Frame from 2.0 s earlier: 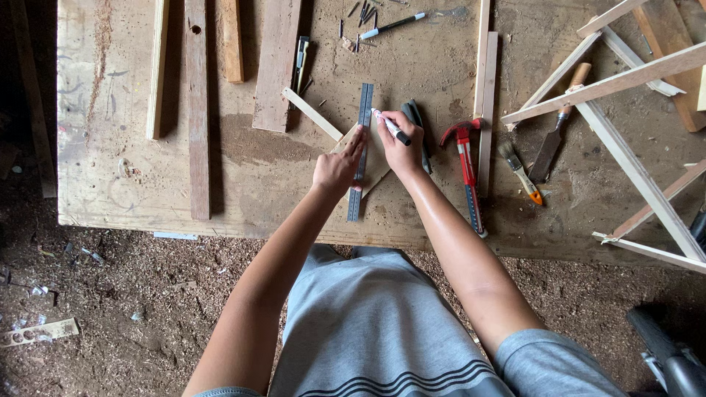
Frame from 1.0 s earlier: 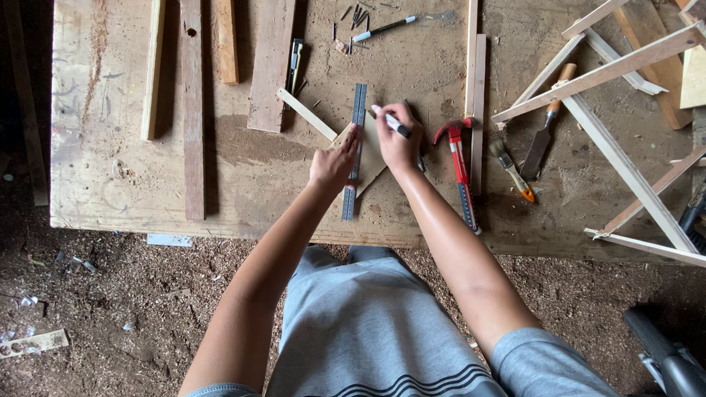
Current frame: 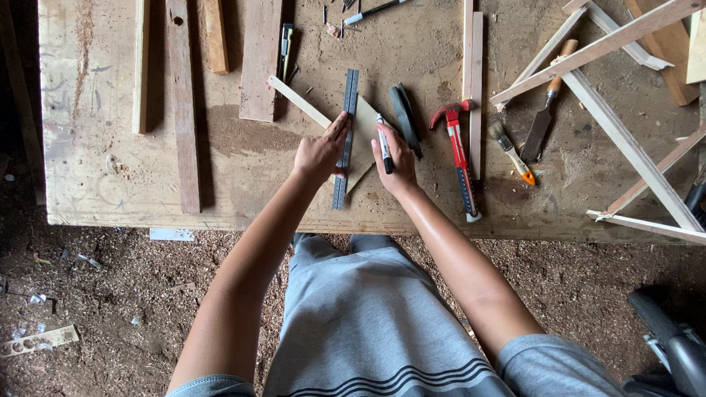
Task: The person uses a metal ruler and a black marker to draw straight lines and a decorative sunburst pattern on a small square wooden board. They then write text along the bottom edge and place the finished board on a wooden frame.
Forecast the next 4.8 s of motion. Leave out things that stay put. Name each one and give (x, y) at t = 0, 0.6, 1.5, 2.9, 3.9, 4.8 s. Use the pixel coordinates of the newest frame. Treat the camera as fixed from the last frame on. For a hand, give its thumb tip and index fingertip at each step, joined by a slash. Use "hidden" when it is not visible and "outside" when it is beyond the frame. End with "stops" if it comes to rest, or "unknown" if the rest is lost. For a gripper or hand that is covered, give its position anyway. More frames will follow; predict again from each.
white marker with black cap: (384, 144) (383, 145) (379, 145) (364, 150) (372, 194) (370, 190)
left hand: (338, 185)/(346, 115) (341, 187)/(343, 118) (344, 192)/(348, 117) (336, 200)/(348, 124) (336, 187)/(349, 121) (336, 193)/(350, 125)
right hand: (375, 140)/(379, 124) (374, 141)/(379, 125) (370, 145)/(375, 130) (346, 175)/(358, 132) (358, 195)/(364, 192) (355, 192)/(362, 190)

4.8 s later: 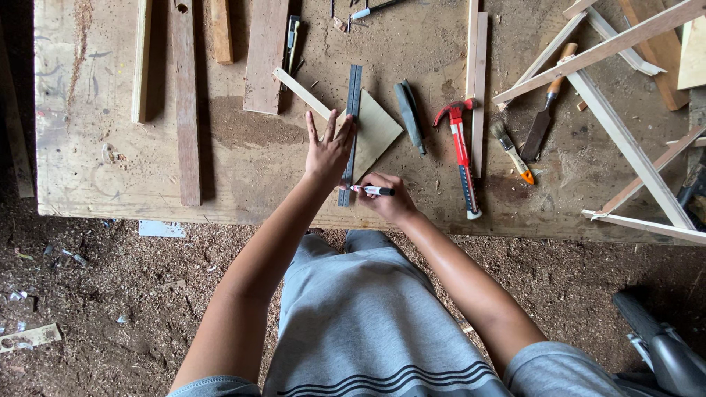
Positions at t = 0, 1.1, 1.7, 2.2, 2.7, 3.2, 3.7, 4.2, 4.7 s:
metal ruler: (351, 136) (352, 135) (354, 135) (355, 134) (355, 135) (357, 141) (366, 156) stops
white marker with black cap: (373, 190) (377, 174) (383, 142) (384, 159) (387, 138) (413, 156) (407, 142) (402, 141) (395, 143)
left hand: (338, 192)/(353, 124) (343, 191)/(355, 123) (345, 192)/(358, 121) (346, 191)/(357, 121) (347, 193)/(358, 123) (352, 199)/(356, 127) (367, 177)/(341, 138) (333, 162)/(323, 162) (313, 146)/(312, 144)
right hand: (358, 191)/(365, 189) (358, 177)/(368, 175) (366, 140)/(374, 139) (365, 157)/(373, 159) (372, 135)/(380, 134) (401, 150)/(403, 142) (393, 143)/(396, 124) (387, 148)/(394, 122) (375, 156)/(387, 123)

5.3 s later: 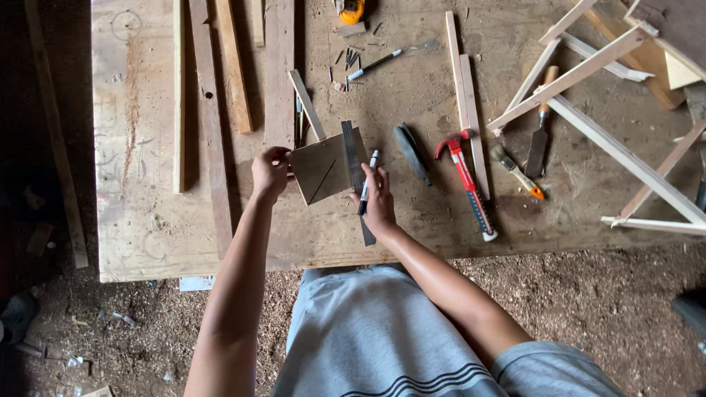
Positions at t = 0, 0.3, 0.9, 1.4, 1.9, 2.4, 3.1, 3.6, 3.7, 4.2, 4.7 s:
metal ruler: (357, 182) (367, 182) (397, 189) (340, 164) (327, 179) (326, 186) stops
white marker with black cap: (368, 183) (389, 187) (422, 197) (364, 164) (350, 178) (359, 194) (356, 197) (356, 196) (355, 197) (346, 198) (347, 199)
small square wooden board with stick handle: (329, 167) (333, 173) (333, 183) (317, 173) stops
left hand: (290, 153)/(293, 152) (300, 145)/(303, 143) (321, 147)/(319, 137) (325, 179)/(330, 181) (325, 183)/(330, 185) (318, 190)/(318, 189) (319, 191)/(318, 190) stops
right hand: (351, 195)/(366, 164) (367, 190)/(383, 169) (396, 190)/(421, 177) (341, 168)/(356, 148) (328, 185)/(339, 164) (348, 195)/(353, 178) (346, 200)/(352, 179) (345, 200)/(353, 180) (345, 200)/(352, 180) (346, 203)/(341, 180) (344, 206)/(343, 182)

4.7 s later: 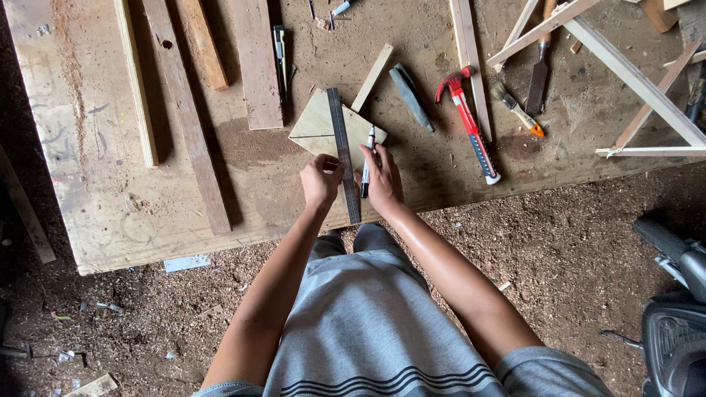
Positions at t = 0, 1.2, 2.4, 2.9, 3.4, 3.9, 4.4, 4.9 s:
white marker with black cap: (367, 163) (370, 167) (363, 189) (361, 191) (360, 192) (367, 189) (369, 156) (370, 162)
left hand: (343, 165)/(337, 163) (345, 184)/(339, 142) stops
right hand: (364, 171)/(362, 146) (356, 184)/(361, 150) (349, 202)/(356, 176) (347, 202)/(354, 178) (346, 204)/(352, 180) (355, 187)/(355, 171) (354, 149)/(359, 146) (358, 156)/(364, 152)

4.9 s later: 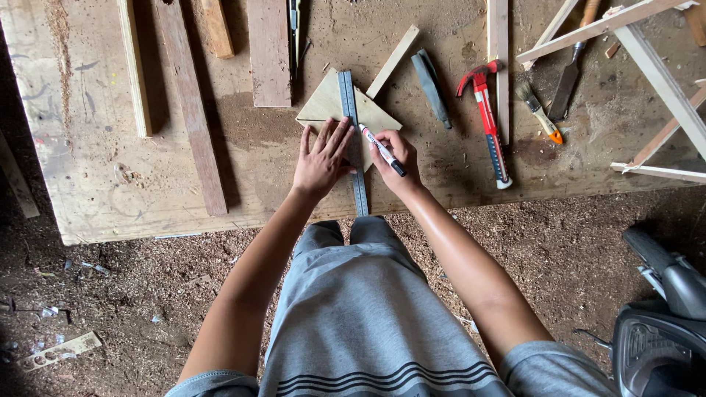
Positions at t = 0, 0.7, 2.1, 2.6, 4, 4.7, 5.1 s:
metal ruler: (354, 143) (354, 146) (390, 129) (403, 103) (451, 93) (436, 112) (433, 123)
white marker with black cap: (383, 151) (385, 163) (426, 159) (433, 130) (486, 133) (474, 140) (468, 153)
small square wooden board with stick handle: (349, 121) (349, 121) (349, 121) (366, 128) (378, 114) (385, 100) (394, 128)
left hand: (355, 169)/(351, 125) (358, 175)/(352, 129) (344, 152)/(339, 150) (353, 141)/(353, 145) (351, 90)/(353, 78) (390, 141)/(376, 144) (340, 153)/(327, 143)
right hand: (371, 143)/(378, 140) (373, 157)/(379, 155) (402, 162)/(414, 153) (417, 135)/(426, 125) (460, 132)/(476, 121) (450, 143)/(461, 131) (445, 153)/(456, 143)

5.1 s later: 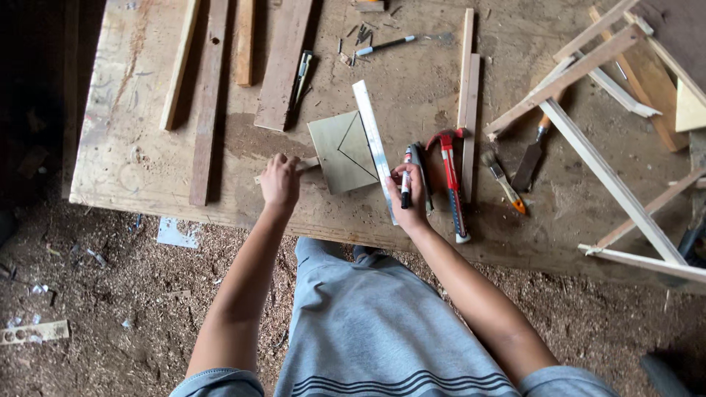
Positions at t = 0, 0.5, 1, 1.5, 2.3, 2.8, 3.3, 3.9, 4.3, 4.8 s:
metal ruler: (378, 152) (323, 160) (318, 172) (330, 167) (334, 170) stops
white marker with black cap: (406, 182) (361, 183) (366, 185) (367, 175) (367, 176) (368, 174) (372, 133) (350, 129) stops
left hand: (305, 170)/(296, 160) (323, 159)/(326, 162) (319, 162)/(317, 161) (329, 160)/(320, 153) (335, 163)/(323, 158) (337, 167)/(325, 136) (325, 165)/(329, 135) (336, 175)/(328, 137) stops
right hand: (387, 179)/(397, 172) (342, 190)/(351, 182) (353, 189)/(357, 176) (354, 181)/(357, 168) (355, 184)/(356, 171) (358, 182)/(357, 167) (361, 127)/(360, 115) (340, 128)/(344, 125) stops

